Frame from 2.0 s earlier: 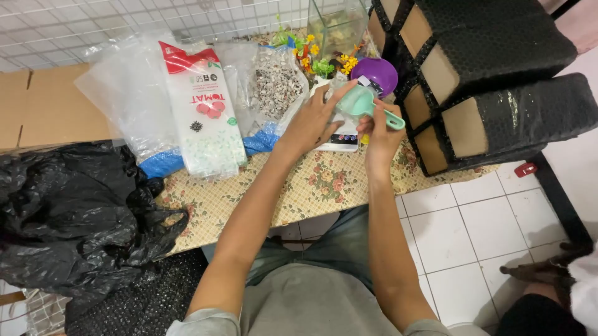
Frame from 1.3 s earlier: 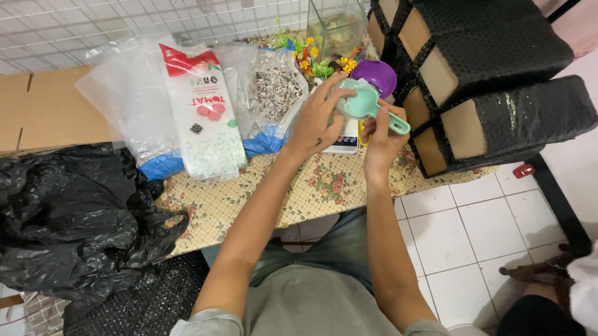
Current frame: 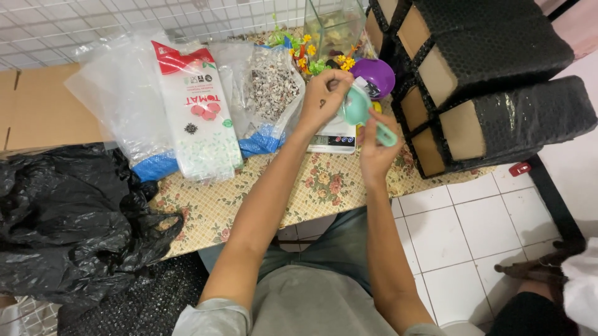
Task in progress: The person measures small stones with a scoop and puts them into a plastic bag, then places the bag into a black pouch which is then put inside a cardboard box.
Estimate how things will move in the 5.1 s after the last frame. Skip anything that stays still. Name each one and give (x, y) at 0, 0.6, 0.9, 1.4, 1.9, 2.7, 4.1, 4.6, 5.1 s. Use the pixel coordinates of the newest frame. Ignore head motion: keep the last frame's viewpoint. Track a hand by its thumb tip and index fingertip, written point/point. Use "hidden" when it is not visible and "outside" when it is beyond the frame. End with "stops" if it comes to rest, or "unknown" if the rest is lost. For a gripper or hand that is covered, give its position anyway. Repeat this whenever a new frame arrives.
mint green plastic scoop: (361, 111) (360, 106) (369, 106) (340, 88) (328, 90) (358, 109) (364, 109) (346, 96) (328, 92)
small clear plastic bag of stones: (346, 105) (342, 101) (342, 105) (320, 109) (320, 109) (340, 103) (336, 106) (319, 110) (319, 110)
left hand: (350, 80)/(355, 79) (343, 87)/(344, 79) (333, 91)/(342, 92) (283, 76)/(287, 66) (242, 85)/(246, 78) (337, 101)/(337, 94) (328, 97)/(335, 91) (263, 81)/(275, 71) (237, 92)/(242, 79)
right hand: (371, 119)/(368, 110) (372, 113)/(369, 104) (392, 113)/(385, 108) (363, 94)/(359, 85) (336, 104)/(339, 88) (372, 113)/(368, 106) (387, 115)/(377, 113) (370, 102)/(363, 96) (336, 107)/(340, 92)

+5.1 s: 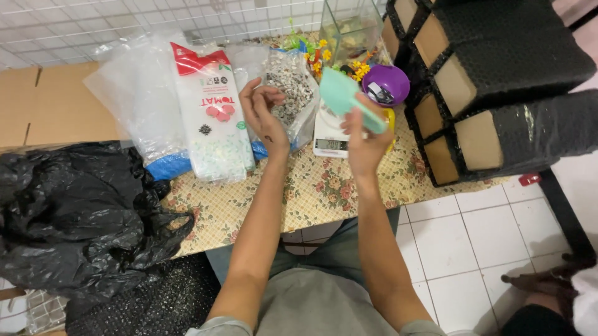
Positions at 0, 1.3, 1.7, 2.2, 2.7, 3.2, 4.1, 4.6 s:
mint green plastic scoop: (346, 96) (357, 112) (366, 114) (371, 113) (384, 107) (312, 84) (360, 112) (346, 105)
small clear plastic bag of stones: (334, 114) (345, 107) (347, 108) (352, 108) (349, 102) (342, 92) (341, 103) (337, 103)
left hand: (254, 93)/(259, 80) (336, 115)/(341, 97) (344, 121)/(352, 96) (349, 121)/(354, 97) (336, 113)/(344, 85) (268, 107)/(260, 102) (336, 117)/(345, 91) (340, 123)/(337, 101)
right hand: (353, 111)/(358, 96) (355, 127)/(353, 119) (384, 117)/(374, 114) (389, 119)/(380, 115) (412, 115)/(400, 113) (313, 94)/(310, 81) (376, 109)/(367, 110) (340, 117)/(340, 111)

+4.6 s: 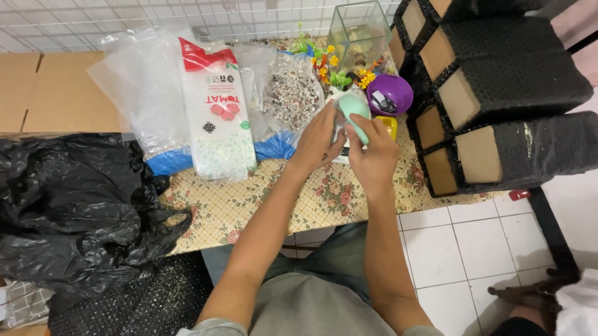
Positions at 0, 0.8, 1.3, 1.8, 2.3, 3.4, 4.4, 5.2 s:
mint green plastic scoop: (355, 113) (372, 117) (378, 123) (388, 117) (314, 95) (368, 119) (389, 120) (384, 113)
small clear plastic bag of stones: (344, 110) (350, 114) (351, 113) (352, 113) (360, 108) (352, 111) (361, 115) (357, 112)
left hand: (345, 130)/(344, 108) (349, 129)/(350, 110) (351, 125)/(346, 109) (347, 122)/(346, 91) (264, 106)/(253, 93) (334, 124)/(348, 97) (352, 128)/(351, 99) (347, 129)/(346, 96)
right hand: (348, 124)/(349, 119) (402, 114)/(385, 121) (411, 127)/(392, 127) (425, 123)/(406, 121) (314, 109)/(314, 98) (390, 120)/(381, 117) (391, 111)/(396, 104) (398, 106)/(387, 114)

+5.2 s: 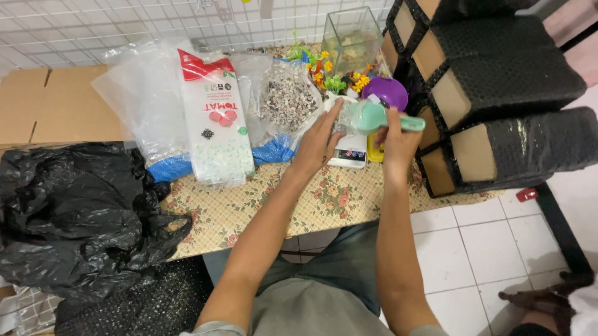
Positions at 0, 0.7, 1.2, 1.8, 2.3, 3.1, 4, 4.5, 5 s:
mint green plastic scoop: (377, 117) (379, 127) (386, 128) (317, 107) (392, 109) (371, 126) (371, 120) (385, 125) (352, 102)
left hand: (342, 133)/(340, 101) (345, 131)/(359, 110) (355, 131)/(365, 106) (278, 117)/(272, 91) (286, 110)/(289, 93) (346, 138)/(352, 120) (338, 131)/(363, 112) (334, 125)/(347, 106) (281, 109)/(281, 91)
right hand: (391, 109)/(380, 117) (394, 127)/(386, 120) (407, 130)/(397, 125) (314, 117)/(313, 101) (418, 118)/(414, 104) (382, 125)/(379, 116) (391, 114)/(377, 114) (411, 127)/(396, 122) (379, 100)/(365, 97)

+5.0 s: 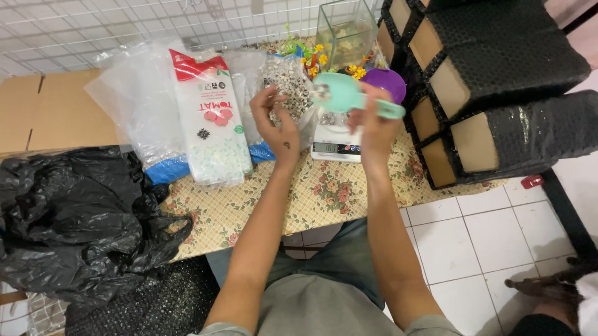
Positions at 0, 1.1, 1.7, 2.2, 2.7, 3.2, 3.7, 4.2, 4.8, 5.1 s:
mint green plastic scoop: (348, 94) (369, 119) (367, 120) (368, 116) (387, 112) (364, 109) (342, 106) (337, 99) (374, 117) (359, 114)
small clear plastic bag of stones: (336, 118) (349, 113) (342, 115) (345, 110) (339, 108) (327, 118) (327, 118) (327, 118) (344, 108) (343, 112)
left hand: (276, 105)/(275, 86) (351, 127)/(345, 106) (350, 125)/(341, 98) (341, 125)/(350, 102) (312, 111)/(328, 94) (267, 101)/(271, 90) (257, 104)/(264, 92) (253, 107)/(260, 93) (329, 121)/(354, 111) (332, 129)/(345, 127)
right hand: (375, 91)/(361, 88) (379, 121)/(376, 113) (382, 114)/(373, 112) (390, 122)/(382, 117) (416, 122)/(407, 114) (389, 116)/(381, 109) (362, 113)/(359, 103) (341, 116)/(347, 96) (388, 117)/(382, 114) (356, 127)/(356, 116)

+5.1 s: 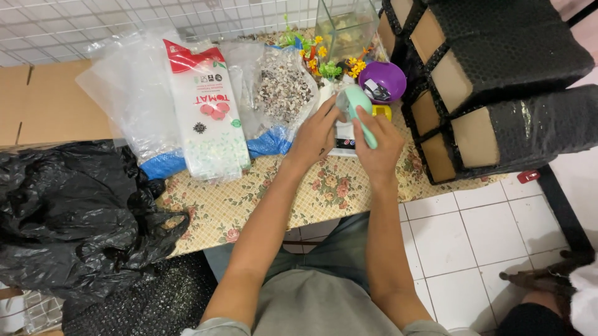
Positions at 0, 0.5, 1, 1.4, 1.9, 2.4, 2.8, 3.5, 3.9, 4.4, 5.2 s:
mint green plastic scoop: (359, 108) (367, 112) (386, 107) (385, 103) (389, 106) (353, 94) (348, 89) (356, 111) (359, 107) (378, 110) (360, 90)
left hand: (331, 124)/(345, 121) (325, 121)/(344, 113) (320, 112)/(336, 89) (280, 104)/(293, 86) (272, 102)/(288, 93) (263, 106)/(278, 95) (248, 104)/(261, 91) (330, 120)/(348, 98) (329, 119)/(339, 97) (322, 115)/(339, 94) (264, 98)/(268, 85)
right hand: (355, 121)/(356, 111) (388, 112)/(376, 109) (416, 112)/(401, 106) (414, 109)/(402, 101) (419, 113)/(405, 105) (377, 100)/(370, 91) (353, 101)/(359, 83) (360, 118)/(358, 109) (376, 107)/(366, 104) (407, 119)/(397, 110) (375, 102)/(376, 83)

